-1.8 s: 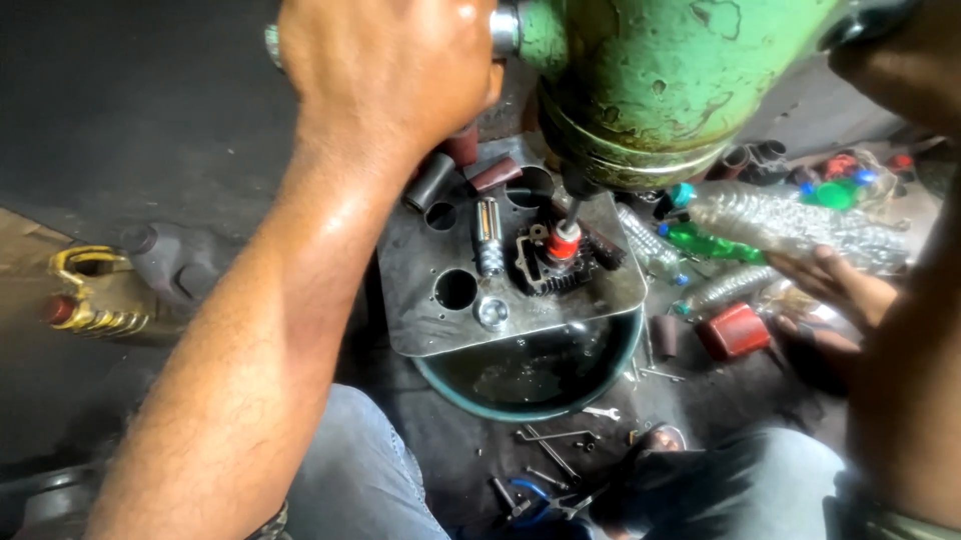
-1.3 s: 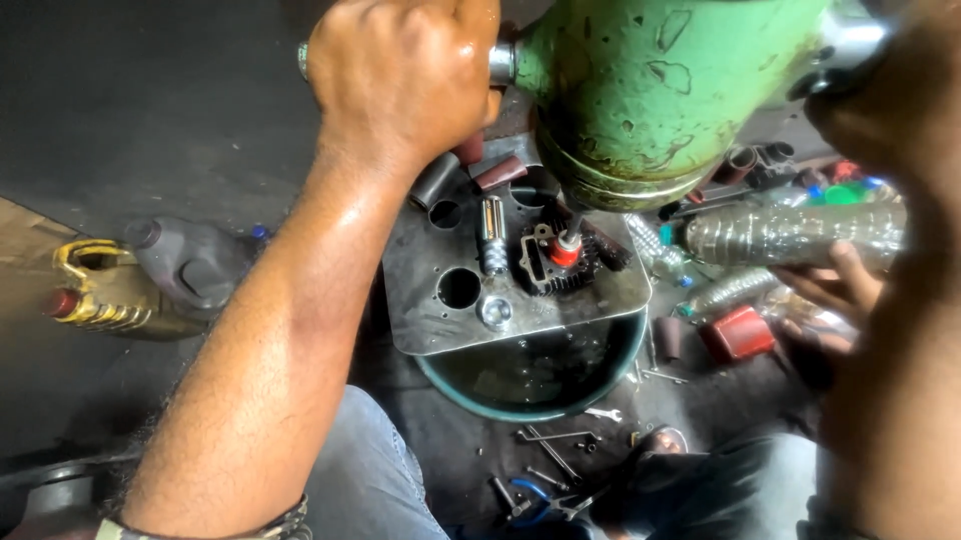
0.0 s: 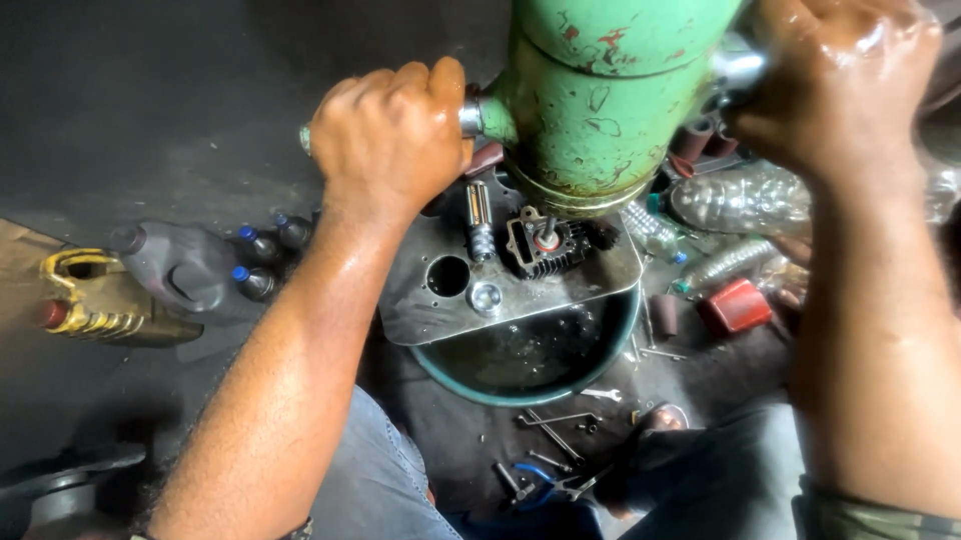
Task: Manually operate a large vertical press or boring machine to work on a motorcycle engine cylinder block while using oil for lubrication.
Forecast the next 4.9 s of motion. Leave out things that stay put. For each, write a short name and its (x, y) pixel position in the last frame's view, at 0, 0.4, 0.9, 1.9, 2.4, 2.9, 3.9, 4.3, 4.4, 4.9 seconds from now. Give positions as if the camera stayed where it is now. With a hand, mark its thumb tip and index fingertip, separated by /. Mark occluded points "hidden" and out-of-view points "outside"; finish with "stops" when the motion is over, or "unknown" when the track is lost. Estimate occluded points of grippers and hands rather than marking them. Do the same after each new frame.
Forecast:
large green two-handled drill: (604, 83) (614, 81) (600, 78) (612, 67) (606, 68) (611, 80) (610, 88) (610, 93) (614, 92) (619, 96)
left hand: (438, 108)/(430, 109) (485, 140)/(434, 105) (440, 86)/(410, 52) (402, 44)/(396, 6) (418, 78)/(400, 35) (390, 51)/(394, 42) (398, 95)/(404, 105) (418, 106)/(416, 114) (433, 110)/(418, 117) (433, 120)/(442, 136)
right hand: (752, 98)/(772, 26) (758, 98)/(766, 32) (787, 71)/(791, 3) (788, 29)/(810, 2) unknown

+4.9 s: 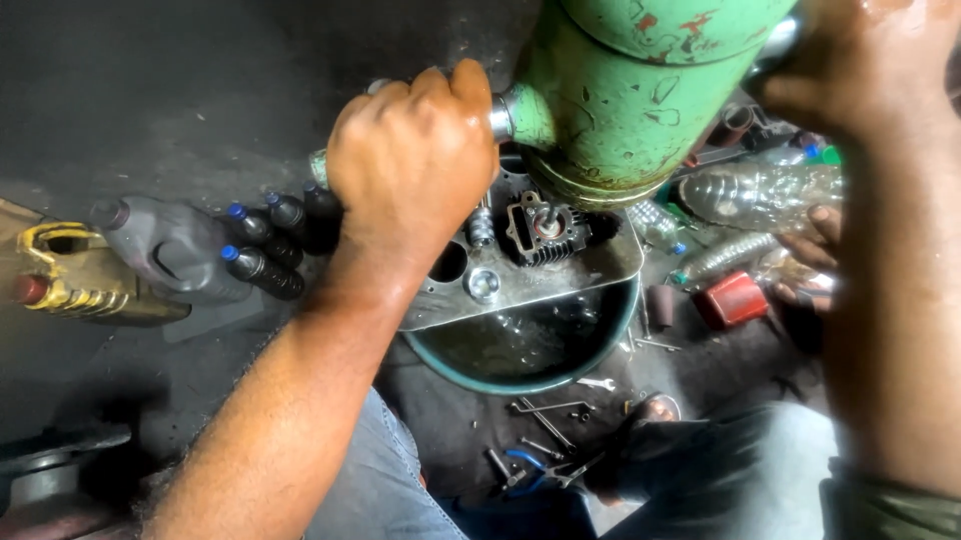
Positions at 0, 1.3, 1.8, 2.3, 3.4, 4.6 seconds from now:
large green two-handled drill: (634, 83) (643, 70) (653, 67) (630, 71) (611, 79) (620, 60)
left hand: (439, 103)/(449, 120) (422, 14)/(420, 5) (452, 42)/(425, 19) (434, 12)/(407, 10) (405, 69)/(415, 46) (442, 65)/(422, 41)
right hand: (770, 74)/(808, 27) (817, 22)/(816, 7) unknown

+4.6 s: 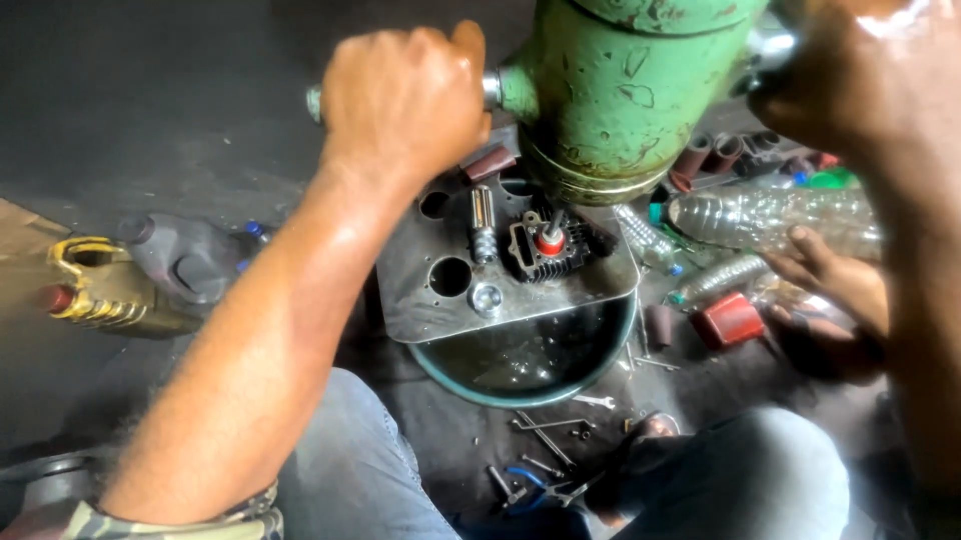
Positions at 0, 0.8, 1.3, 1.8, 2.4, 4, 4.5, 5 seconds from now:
large green two-handled drill: (623, 83) (618, 81) (640, 79) (607, 88) (593, 96) (646, 105) (644, 97) (633, 95)
left hand: (458, 83)/(441, 61) (441, 58)/(437, 15) (434, 35)/(443, 27) (427, 50)/(417, 43) (404, 69)/(415, 41) (448, 69)/(459, 54) (468, 74)/(446, 52) (451, 45)/(428, 39)
right hand: (768, 89)/(768, 5) (784, 50)/(816, 45) unknown

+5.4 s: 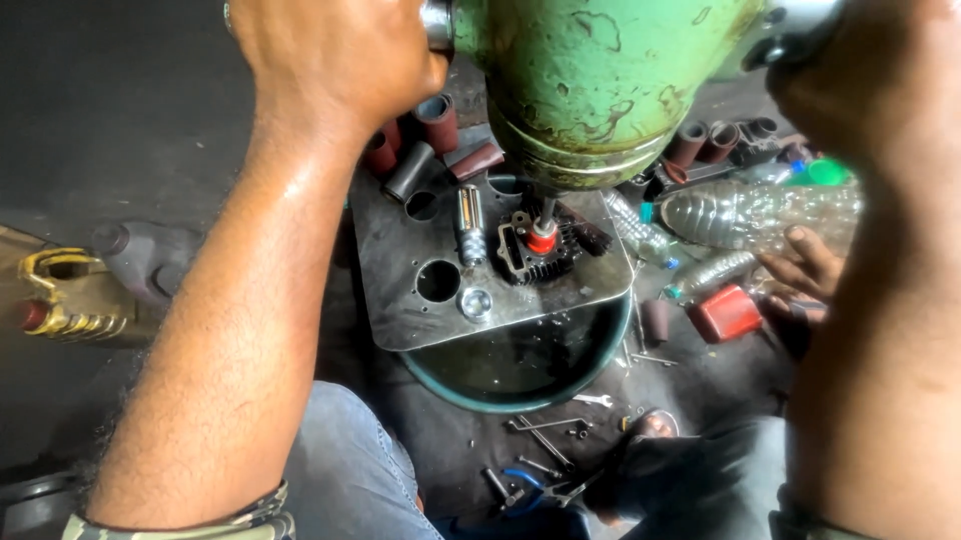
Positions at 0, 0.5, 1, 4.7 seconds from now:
left hand: (419, 43)/(394, 13) (432, 84)/(425, 23) (458, 114)/(432, 105) unknown
right hand: (789, 54)/(801, 54) (790, 89)/(798, 32) (759, 92)/(775, 27) (555, 263)/(568, 236)

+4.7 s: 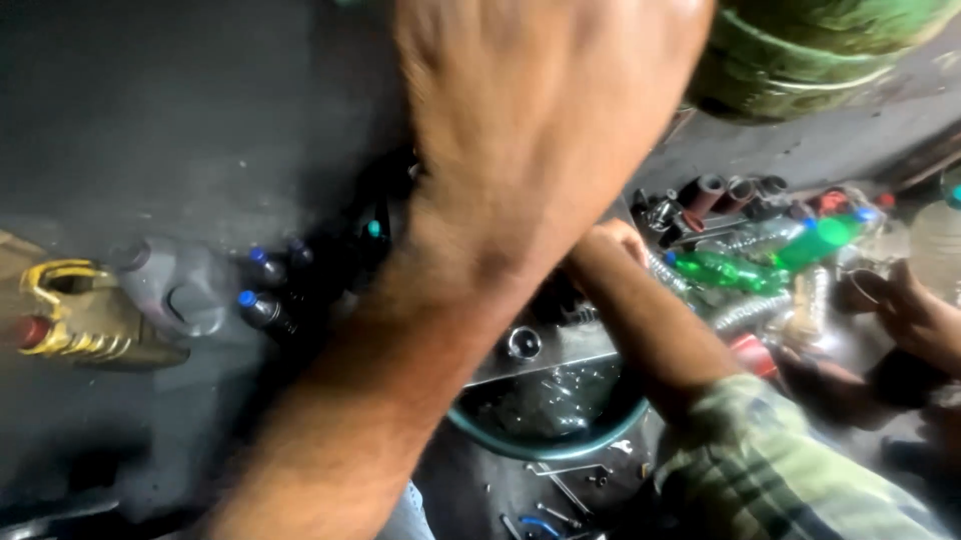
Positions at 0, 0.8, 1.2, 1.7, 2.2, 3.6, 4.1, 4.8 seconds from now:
cylindrical honing tool with red top: hidden hidden (478, 281) (482, 280) (446, 277) stops
small silver piston: (522, 343) (522, 343) (522, 343) (522, 343) (522, 343) hidden hidden (627, 271)
ribbed clear oil bottle with teal cap: hidden hidden hidden hidden (764, 242) (786, 218) (785, 225) (810, 237)
right hand: (558, 280)/(569, 255) (614, 286)/(585, 265) (603, 305)/(583, 281) (630, 169)/(629, 155) (720, 247)/(723, 232) (737, 243)/(743, 239) (735, 245)/(740, 241) (773, 258)/(765, 224)

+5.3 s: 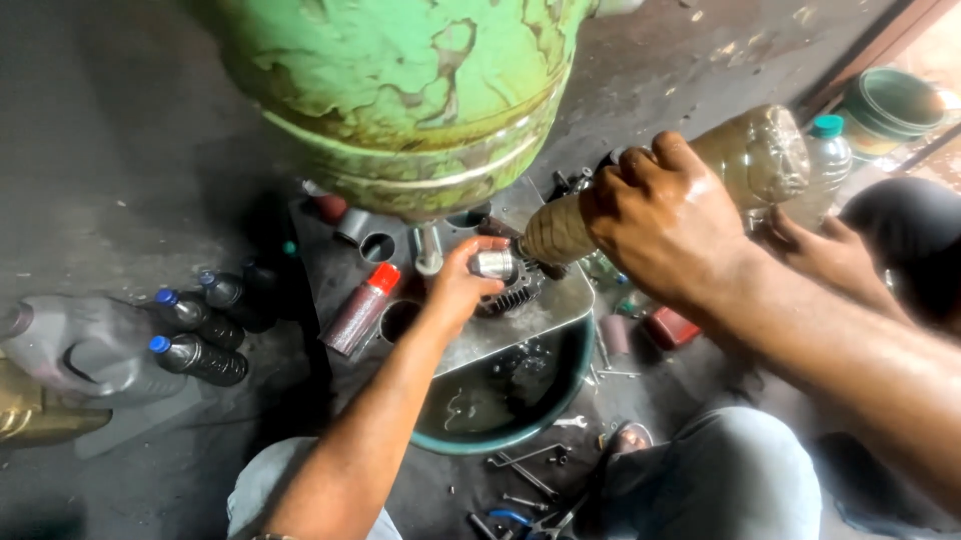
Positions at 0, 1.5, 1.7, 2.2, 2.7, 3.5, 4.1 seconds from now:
ribbed clear oil bottle with teal cap: (668, 192) (695, 221) (664, 232) (613, 191) (616, 186) (545, 167) (505, 157)
left hand: (501, 288)/(505, 245) (505, 271)/(488, 269) (499, 262)/(488, 254) (476, 246)/(482, 216) (496, 262)/(490, 220) (506, 277)/(503, 241) (478, 281)/(459, 236)
right hand: (617, 242)/(625, 230) (646, 234)/(646, 211) (638, 239)/(633, 210) (605, 239)/(646, 199) (608, 228)/(645, 188) (527, 169)/(542, 148) (497, 276)/(507, 264)

